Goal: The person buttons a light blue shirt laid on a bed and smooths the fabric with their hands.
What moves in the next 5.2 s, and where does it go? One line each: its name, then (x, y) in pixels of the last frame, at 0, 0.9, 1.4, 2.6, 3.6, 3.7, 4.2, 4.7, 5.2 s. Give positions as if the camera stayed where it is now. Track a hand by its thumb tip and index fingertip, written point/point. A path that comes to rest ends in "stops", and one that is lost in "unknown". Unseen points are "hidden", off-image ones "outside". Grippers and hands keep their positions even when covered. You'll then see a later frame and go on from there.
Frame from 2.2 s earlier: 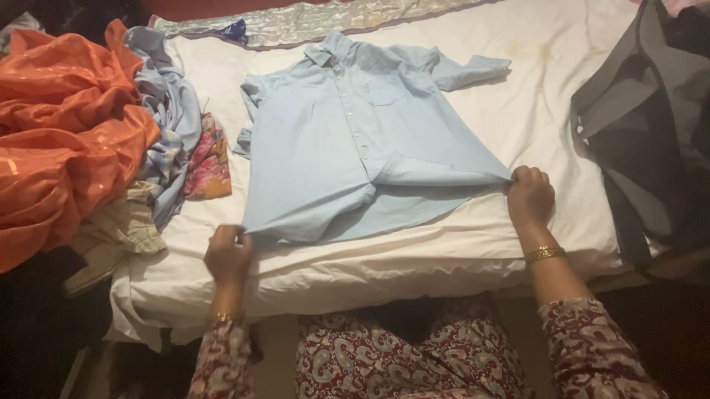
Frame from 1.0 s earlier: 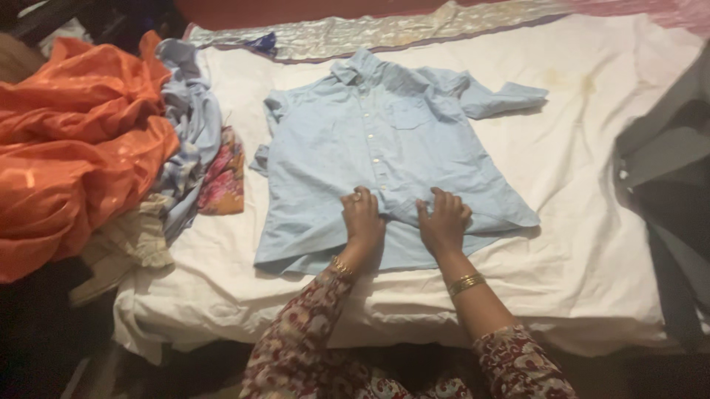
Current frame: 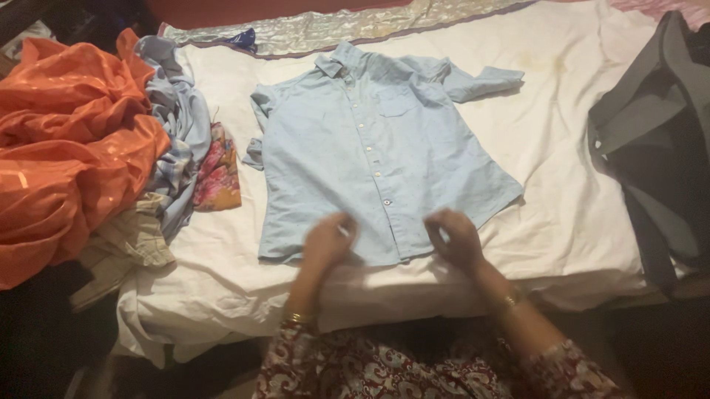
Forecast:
left hand: (358, 226)/(353, 224) (292, 263)/(287, 261) (259, 267)/(247, 256) (305, 262)/(302, 254) (414, 259)/(411, 260) (411, 260)/(410, 258) (343, 250)/(336, 235) (258, 253)/(251, 264) (348, 204)/(325, 183)
right hand: (429, 227)/(430, 228) (417, 208)/(423, 188) (498, 177)/(520, 164) (486, 202)/(493, 196) (421, 248)/(421, 238) (422, 251)/(414, 241) (406, 265)/(409, 256) (407, 263)/(411, 257) (395, 205)/(398, 204)

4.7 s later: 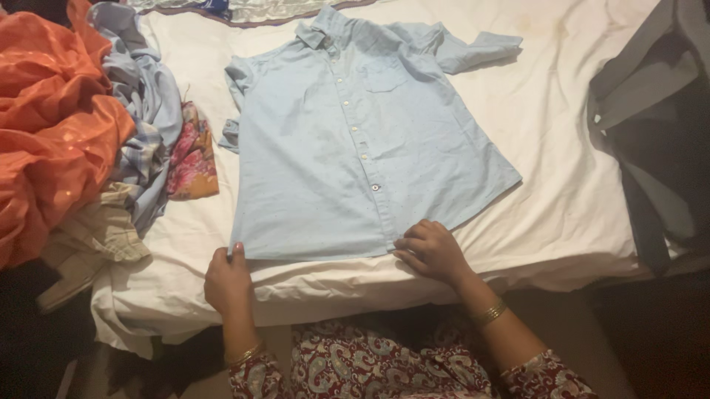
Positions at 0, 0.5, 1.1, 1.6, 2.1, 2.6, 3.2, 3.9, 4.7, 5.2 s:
left hand: (241, 244)/(233, 255) (335, 192)/(309, 170) (391, 169)/(381, 160) (402, 178)/(377, 158) (406, 181)/(378, 160) (406, 182)/(377, 162) (404, 183)/(375, 160) (354, 190)/(360, 162) (377, 144)/(357, 135) (389, 137)/(389, 133)
right hand: (397, 253)/(401, 247) (385, 192)/(387, 191) (380, 186)/(392, 155) (444, 162)/(469, 148) (488, 168)/(522, 154) (467, 173)/(480, 159) (350, 384)/(361, 369) (309, 362)/(317, 356) (383, 179)/(385, 172) (381, 159)/(391, 129)

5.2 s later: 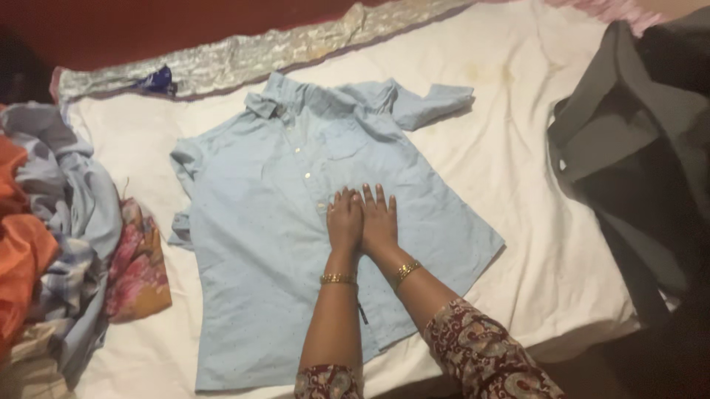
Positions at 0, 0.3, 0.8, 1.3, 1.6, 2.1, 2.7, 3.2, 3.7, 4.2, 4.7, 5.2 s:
light blue button-up shirt: (324, 219) (321, 220) (318, 221) (324, 227) (330, 225) (326, 212) (323, 214) (323, 219) (323, 221) (323, 227) (322, 243) (316, 254)
left hand: (356, 199)/(355, 193) (366, 206)/(354, 194) (370, 218)/(347, 201) (368, 256)/(338, 236) (377, 277)/(341, 249) (340, 207)/(324, 189) (303, 186)/(302, 179) (366, 194)/(334, 180) (356, 213)/(325, 199) (347, 263)/(333, 238) (377, 338)/(355, 305) (375, 377)/(369, 373)
right hand: (350, 224)/(357, 190) (370, 202)/(385, 179) (416, 200)/(439, 178) (463, 226)/(495, 203) (480, 242)/(516, 219) (350, 215)/(353, 196) (373, 159)/(344, 158) (432, 166)/(404, 157) (481, 174)/(454, 161) (491, 211)/(491, 195) (422, 326)/(419, 288) (397, 350)/(388, 340)

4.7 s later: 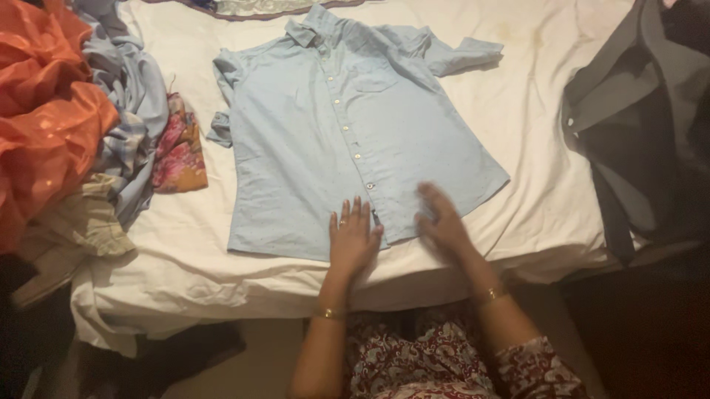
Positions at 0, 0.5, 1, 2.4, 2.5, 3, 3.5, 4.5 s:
light blue button-up shirt: (348, 135) (344, 136) (345, 136) (350, 134) (348, 136) (351, 141) (346, 143) (340, 148)
left hand: (381, 227)/(366, 201) (376, 247)/(372, 243) (383, 251)/(380, 247) (261, 237)/(228, 224) (332, 221)/(311, 199) (405, 236)/(390, 206) (410, 238)/(386, 203) (397, 242)/(382, 219)
right hand: (420, 218)/(422, 190) (396, 233)/(391, 224) (387, 245)/(385, 236) (388, 250)/(390, 243) (388, 251)/(390, 245) (415, 224)/(425, 199) (492, 181)/(504, 186) (372, 214)/(371, 187)

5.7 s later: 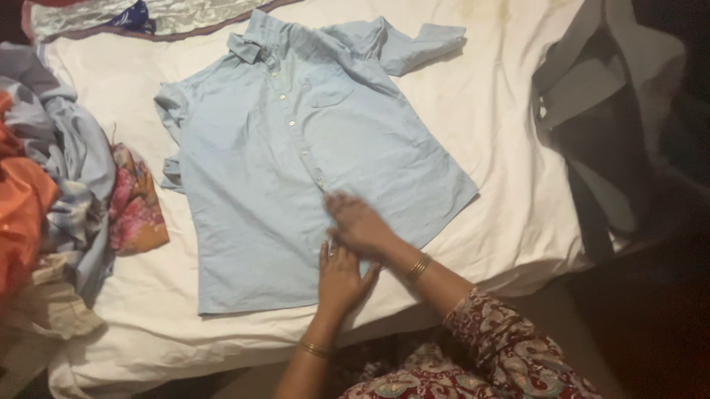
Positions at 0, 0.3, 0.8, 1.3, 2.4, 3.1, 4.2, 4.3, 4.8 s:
light blue button-up shirt: (307, 160) (317, 161) (317, 161) (316, 162) (320, 167) (324, 163) stops
left hand: (378, 267)/(356, 239) (383, 264)/(354, 232) (373, 193)/(360, 176) (383, 208)/(361, 184) (384, 229)/(370, 202) (402, 266)/(384, 231) (402, 268)/(376, 240) (405, 256)/(378, 243) (413, 219)/(392, 192)
right hand: (330, 232)/(328, 199) (419, 167)/(437, 139) (359, 190)/(362, 165) (307, 174)/(315, 147) (290, 136)/(302, 112) (324, 206)/(332, 175) (432, 171)/(456, 148) stops

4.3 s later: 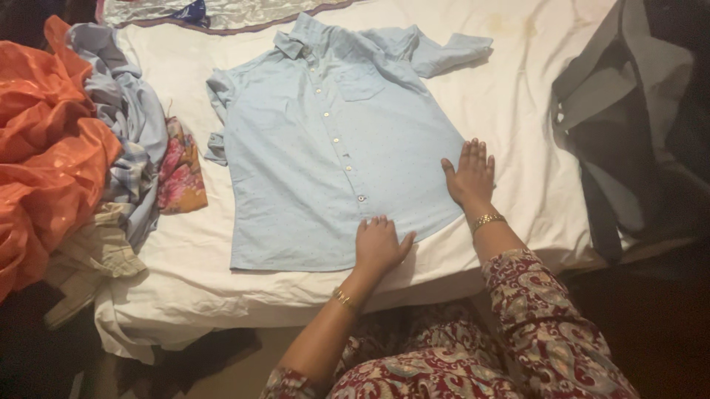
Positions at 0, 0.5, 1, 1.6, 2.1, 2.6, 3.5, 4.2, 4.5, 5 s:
left hand: (413, 235)/(388, 222) (424, 203)/(405, 177) (363, 197)/(344, 177) (244, 224)/(222, 225) (245, 252)/(246, 262) (334, 265)/(328, 252) (384, 263)/(374, 256) (378, 258)/(373, 255) stops
right hand: (444, 161)/(469, 142) (447, 165)/(471, 146) (450, 165)/(472, 146) (451, 165)/(474, 147) (457, 166)/(468, 153) (414, 233)/(414, 212) (392, 251)/(391, 247) (425, 221)/(415, 213) (493, 183)/(492, 175) (496, 189)/(499, 187)

